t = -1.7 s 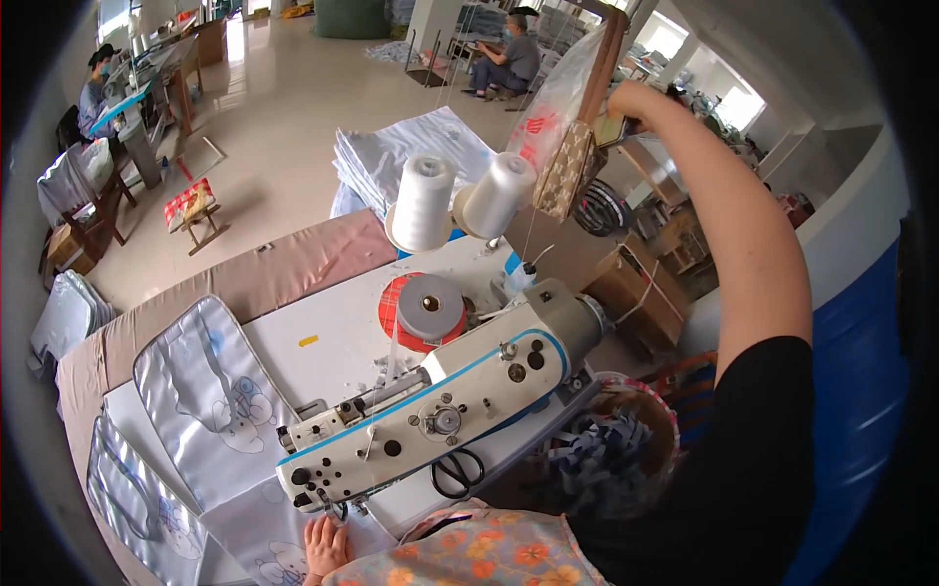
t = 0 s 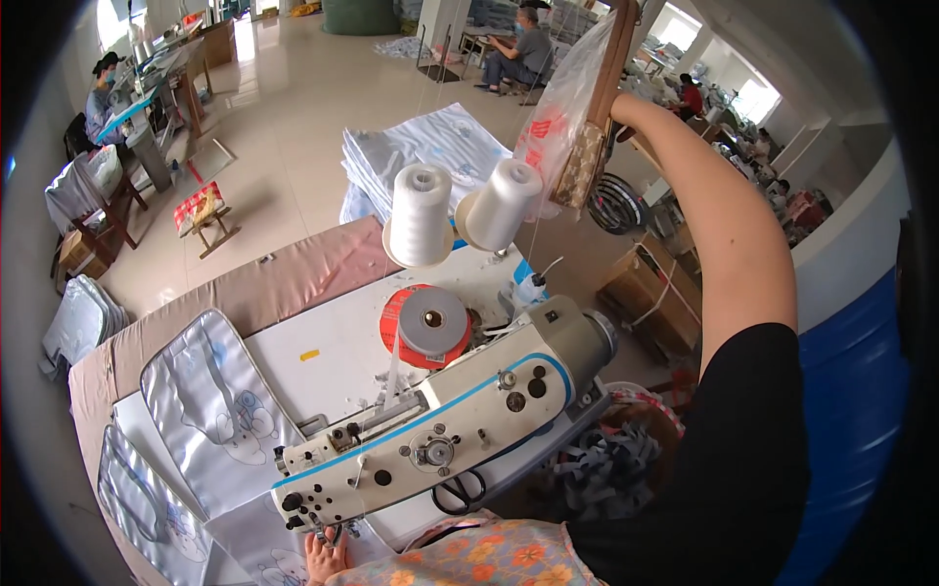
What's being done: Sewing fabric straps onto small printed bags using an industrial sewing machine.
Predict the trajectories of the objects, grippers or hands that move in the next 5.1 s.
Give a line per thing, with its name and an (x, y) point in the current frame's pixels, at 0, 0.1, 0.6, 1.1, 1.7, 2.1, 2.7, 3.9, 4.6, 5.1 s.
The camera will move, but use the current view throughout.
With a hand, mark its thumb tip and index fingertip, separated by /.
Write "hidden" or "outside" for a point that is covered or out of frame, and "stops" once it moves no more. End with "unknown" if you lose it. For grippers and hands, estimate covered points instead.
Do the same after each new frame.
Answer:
beige patterned handbag with brown strap: (581, 166) (581, 166) (581, 166) (581, 166) (616, 174) (527, 94) (510, 127) hidden hidden hidden
clear plastic bag with red print: (555, 117) (555, 117) (555, 117) (555, 117) (555, 117) (569, 131) (565, 169) hidden hidden hidden
satin bag panel with puppy print: (271, 545) (271, 545) (271, 545) (271, 545) (271, 545) (271, 545) (271, 545) (322, 550) (325, 560) (315, 571)
left hand: (340, 551)/(337, 533) (340, 549)/(337, 532) (330, 529)/(329, 512) (336, 529)/(335, 511) (345, 533)/(344, 514) (346, 546)/(344, 527) (349, 550)/(346, 531) (328, 585)/(323, 576) (320, 540)/(304, 523) (350, 542)/(341, 528)
right hand: (583, 100)/(589, 104) (584, 100)/(591, 109) (575, 103)/(584, 99) (636, 99)/(628, 101) (636, 142)/(638, 129) (605, 129)/(614, 112) (572, 367)/(580, 343) (377, 545)/(374, 533) (396, 562)/(388, 556) (395, 559)/(388, 554)

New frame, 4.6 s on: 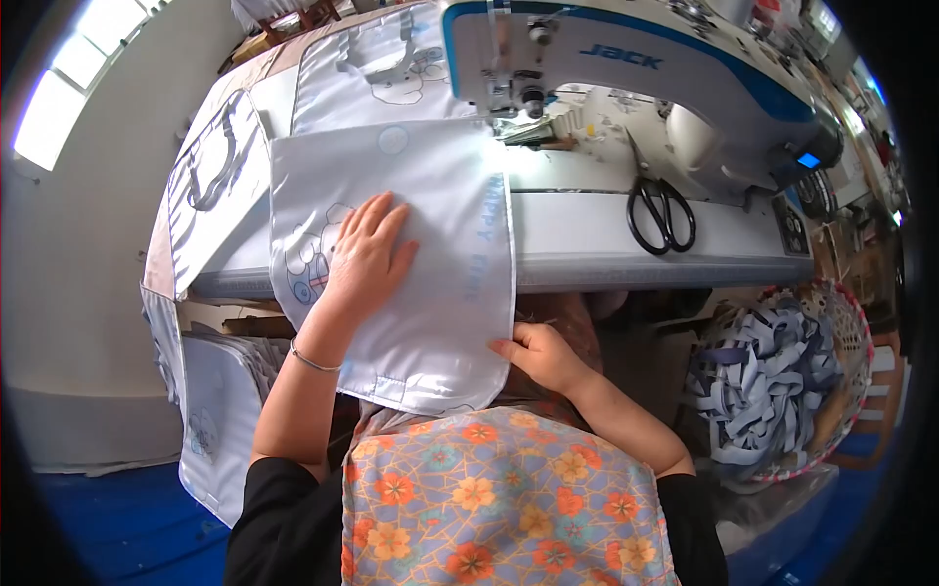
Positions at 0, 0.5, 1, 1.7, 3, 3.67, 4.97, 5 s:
satin bag panel with puppy print: (399, 256) (377, 239) (384, 212) (387, 143) (331, 213) (317, 213) (352, 188) (354, 185)
satin printed bag with gray handle: (216, 179) (216, 179) (216, 179) (216, 179) (216, 179) (200, 203) (206, 156) (206, 156)
left hand: (411, 245)/(406, 207) (454, 257)/(459, 223) (459, 359)/(471, 289) (347, 241)/(371, 209) (338, 257)/(344, 226) (160, 327)/(153, 323) (268, 212)/(272, 175) (276, 213)/(283, 178)
right hand: (490, 347)/(481, 340) (493, 340)/(485, 334) (495, 325)/(485, 325) (524, 214)/(502, 196) (534, 252)/(503, 229) (528, 247)/(508, 226) (713, 343)/(721, 324) (751, 359)/(760, 344)

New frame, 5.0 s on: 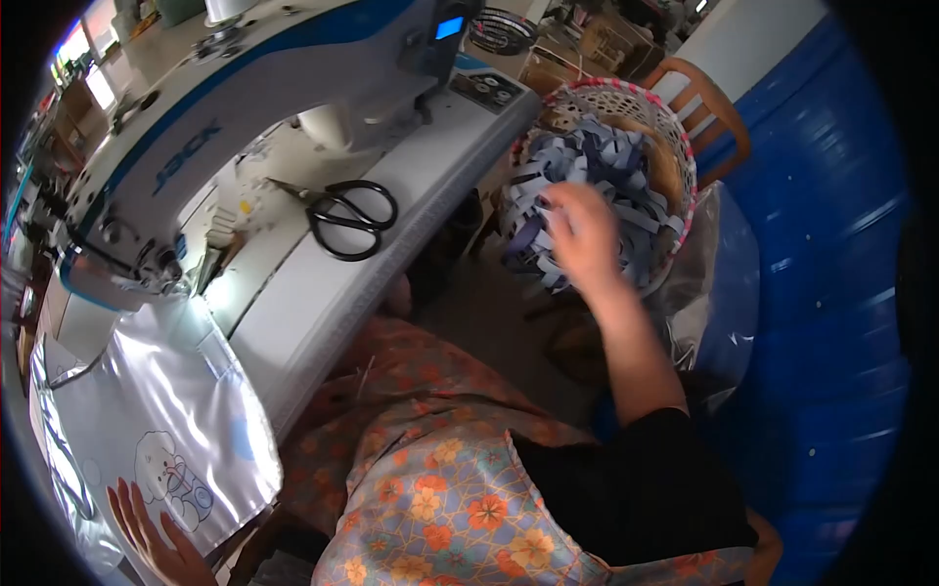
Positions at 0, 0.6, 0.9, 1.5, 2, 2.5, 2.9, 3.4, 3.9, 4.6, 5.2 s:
satin bag panel with puppy print: (164, 428) (168, 420) (169, 421) (164, 455) (164, 455) (170, 451) (179, 449) (169, 444) (155, 398) (135, 398) (135, 398)
gray fabric strap: hidden (640, 174) (637, 176) (364, 454) (152, 404) (121, 419) (139, 425) (135, 423) (123, 365) (207, 447) (175, 440)
left hand: (152, 506)/(128, 479) (228, 488)/(208, 453) (245, 474)/(229, 440) (384, 420)/(342, 346) (83, 492)/(83, 469) (215, 346)/(203, 317) (226, 334)/(208, 308) (220, 331)/(201, 300) (125, 372)/(116, 359) (218, 436)/(196, 403) (144, 444)/(125, 419)
right hand: (546, 223)/(540, 208) (633, 169)/(631, 160) (641, 159)/(640, 152) (395, 373)/(365, 387) (291, 311)/(296, 313) (219, 293)/(231, 297) (225, 290)/(217, 285) (242, 315)/(224, 315) (249, 317)/(227, 318) (256, 431)/(216, 404) (258, 327)/(252, 330)

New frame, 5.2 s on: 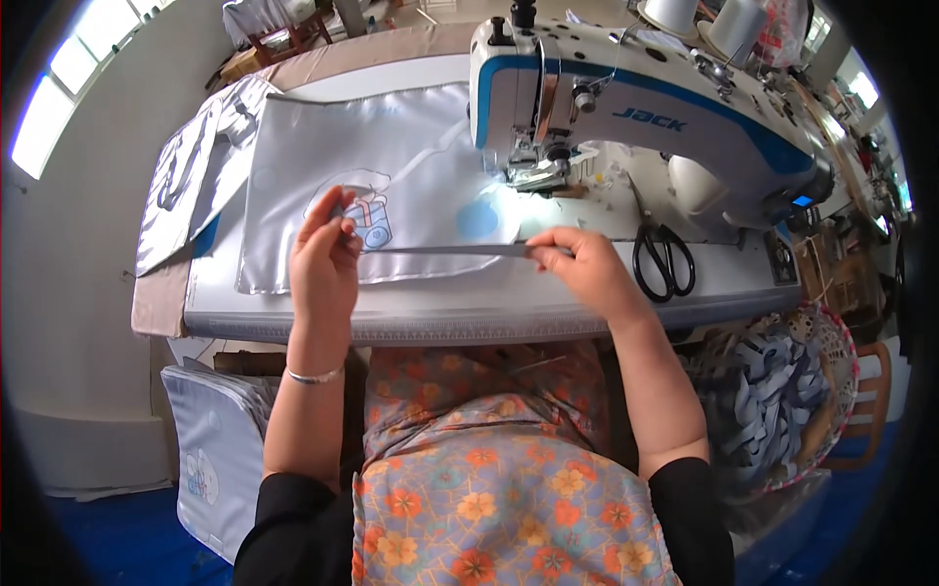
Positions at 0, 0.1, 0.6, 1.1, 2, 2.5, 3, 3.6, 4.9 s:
satin bag panel with puppy print: (374, 188) (374, 188) (374, 188) (374, 188) (371, 198) (369, 190) (371, 187) (360, 235) (373, 222)
gray fabric strap: (374, 249) (372, 243) (351, 177) (343, 185) (332, 188) (332, 182) (389, 148) stops
left hand: (335, 221)/(338, 189) (327, 218)/(330, 187) (428, 220)/(429, 192) (473, 216)/(472, 224) (495, 233)/(504, 209) (491, 228)/(495, 196) (337, 260)/(362, 230) (392, 343)/(415, 314) (452, 350)/(463, 319)
right hand: (536, 255)/(525, 251) (534, 243)/(524, 239) (516, 228)/(504, 218) (531, 212)/(515, 208) (534, 216)/(518, 206) (529, 223)/(508, 206) (530, 224)/(507, 206) (526, 227)/(501, 205) (533, 296)/(507, 279)

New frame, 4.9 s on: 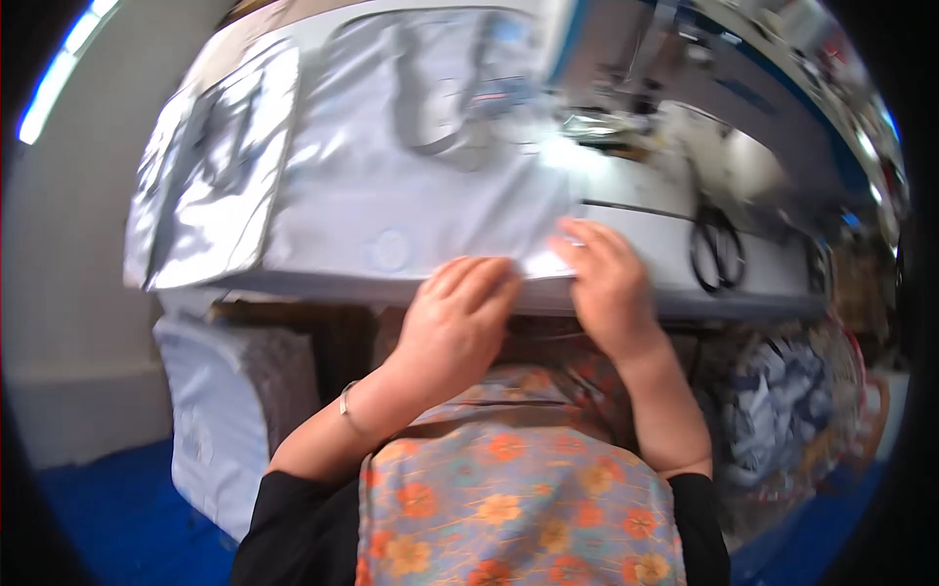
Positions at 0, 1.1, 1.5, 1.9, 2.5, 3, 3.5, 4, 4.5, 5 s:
satin bag panel with puppy print: (418, 154) (453, 75) (313, 18) stops
satin bag panel with puppy print: hidden (304, 346) (408, 267) (428, 257) (447, 234) (450, 173) (446, 112) (415, 126) (413, 189) (399, 193)
left hand: (493, 315)/(512, 282) (287, 256)/(292, 246) (553, 153)/(561, 140) (567, 174)/(574, 147) (514, 298)/(525, 235) (428, 325)/(458, 252) (406, 196)/(434, 163) (426, 225)/(447, 189) (538, 192)/(547, 158) (491, 169)/(506, 132)
right hand: (589, 264)/(564, 241) (580, 201)/(565, 170) (544, 301)/(522, 272) (568, 286)/(548, 265) (589, 271)/(573, 250) (594, 256)/(577, 232) (582, 212)/(570, 191) (567, 186)/(563, 155) (576, 199)/(568, 184) (798, 421)/(800, 421)

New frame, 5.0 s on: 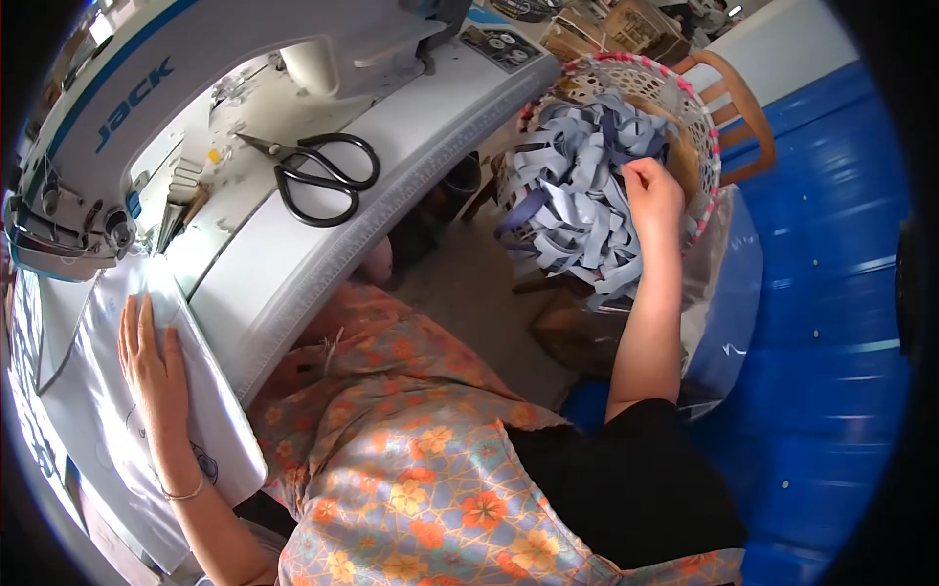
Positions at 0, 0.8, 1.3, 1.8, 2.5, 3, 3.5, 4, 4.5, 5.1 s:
satin bag panel with puppy print: (147, 410) (137, 404) (138, 395) (140, 402) (103, 492) (162, 415) (152, 417) (139, 403) (129, 374) (93, 376)
gray fabric strap: hidden (635, 208) (674, 152) (793, 138) (231, 541) (89, 372) (78, 392) (74, 381) (72, 369) (112, 491)
left hand: (160, 332)/(143, 298) (152, 330)/(141, 302) (153, 329)/(143, 299) (154, 330)/(143, 300) (257, 513)/(224, 422) (91, 371)/(82, 351) (182, 303)/(172, 275) (170, 295)/(165, 264) (90, 315)/(90, 301) (179, 463)/(163, 436)
right hand: (619, 168)/(623, 165) (634, 218)/(640, 209) (666, 156)/(667, 157) unknown

